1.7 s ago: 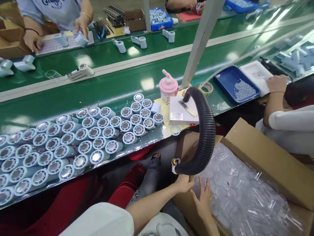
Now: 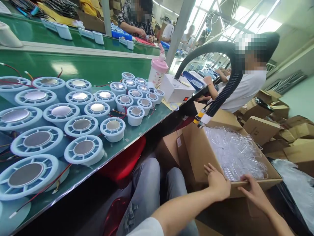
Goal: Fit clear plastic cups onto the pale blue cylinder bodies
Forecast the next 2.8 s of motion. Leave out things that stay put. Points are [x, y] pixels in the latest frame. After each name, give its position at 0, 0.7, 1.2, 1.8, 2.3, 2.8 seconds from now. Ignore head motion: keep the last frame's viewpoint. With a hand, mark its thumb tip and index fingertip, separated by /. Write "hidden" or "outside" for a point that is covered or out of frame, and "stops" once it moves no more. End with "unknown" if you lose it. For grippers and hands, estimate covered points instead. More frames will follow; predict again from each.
cardboard box of clear cups: [231, 156] [238, 148] [238, 148] [238, 148] [238, 154] [237, 149]
left hand: [226, 179]/[208, 164] [210, 154]/[204, 151] [201, 142]/[197, 139] [216, 162]/[205, 149] [206, 149]/[200, 143] [203, 139]/[196, 134]
right hand: [238, 183]/[241, 179] [224, 164]/[224, 165] [213, 155]/[214, 156] [229, 171]/[231, 172] [244, 159]/[241, 161] unknown

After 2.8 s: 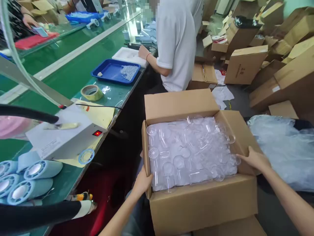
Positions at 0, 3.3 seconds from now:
cardboard box of clear cups: [196, 157] [182, 170]
left hand: [151, 175]/[148, 163] [147, 181]/[145, 169]

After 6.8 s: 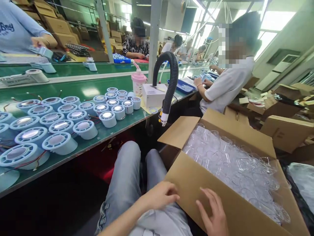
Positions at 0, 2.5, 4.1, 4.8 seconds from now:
pale blue cylinder body: hidden hidden [115, 150] [139, 123]
right hand: [197, 201]/[198, 189] [167, 121]/[164, 120] [200, 144]/[203, 150] [201, 141]/[197, 143]

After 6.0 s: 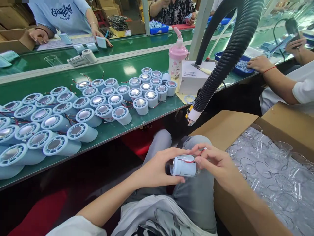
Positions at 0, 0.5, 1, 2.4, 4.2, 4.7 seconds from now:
pale blue cylinder body: [184, 166] [183, 169] [184, 172] [184, 172] [79, 78] [79, 78]
clear plastic cup: [189, 166] [190, 169] [190, 173] [190, 173] [83, 81] [83, 81]
pale blue cylinder body: [121, 115] [121, 115] [121, 115] [121, 115] [118, 119] [130, 145]
left hand: [188, 185]/[192, 154] [186, 194]/[188, 149] [184, 198]/[189, 153] [186, 190]/[187, 151] [129, 120]/[113, 117] [124, 140]/[133, 139]
right hand: [196, 157]/[202, 172] [196, 184]/[192, 162] [196, 180]/[191, 160] [196, 181]/[188, 171] unknown

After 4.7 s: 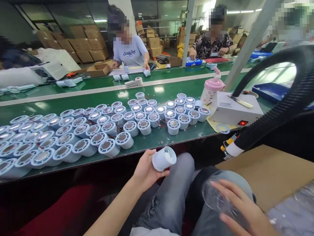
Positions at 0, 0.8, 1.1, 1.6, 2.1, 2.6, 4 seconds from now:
pale blue cylinder body: [164, 159] [209, 207] [211, 202] [220, 196] [221, 200] [221, 203] hidden
clear plastic cup: hidden [212, 204] [210, 198] [219, 201] [221, 205] [222, 208] hidden
left hand: [160, 152]/[166, 154] [210, 231]/[211, 190] [211, 219]/[207, 181] [213, 229]/[217, 178] [211, 235]/[223, 185] [209, 233]/[225, 187] unknown

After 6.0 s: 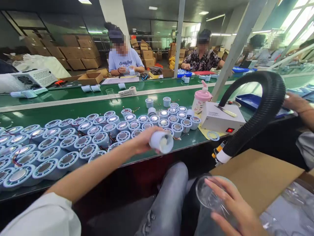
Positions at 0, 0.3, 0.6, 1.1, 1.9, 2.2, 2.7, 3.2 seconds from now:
pale blue cylinder body: [161, 142] [184, 196] [194, 188] [201, 192] [204, 203] [204, 204] [205, 206] [205, 201]
clear plastic cup: [212, 195] [204, 183] [208, 194] [208, 195] [211, 206] [211, 207] [212, 209] [211, 204]
left hand: [165, 129]/[167, 138] [194, 184]/[196, 192] [202, 196]/[202, 182] [204, 213]/[206, 180] [201, 233]/[210, 186] [201, 234]/[211, 188] [201, 234]/[213, 190] [205, 218]/[206, 184]
right hand: [209, 205]/[200, 184] [205, 191]/[193, 176] [204, 200]/[206, 208] [213, 202]/[210, 197] [218, 217]/[211, 192] [218, 205]/[210, 193] [218, 187]/[210, 211] [222, 218]/[215, 204]

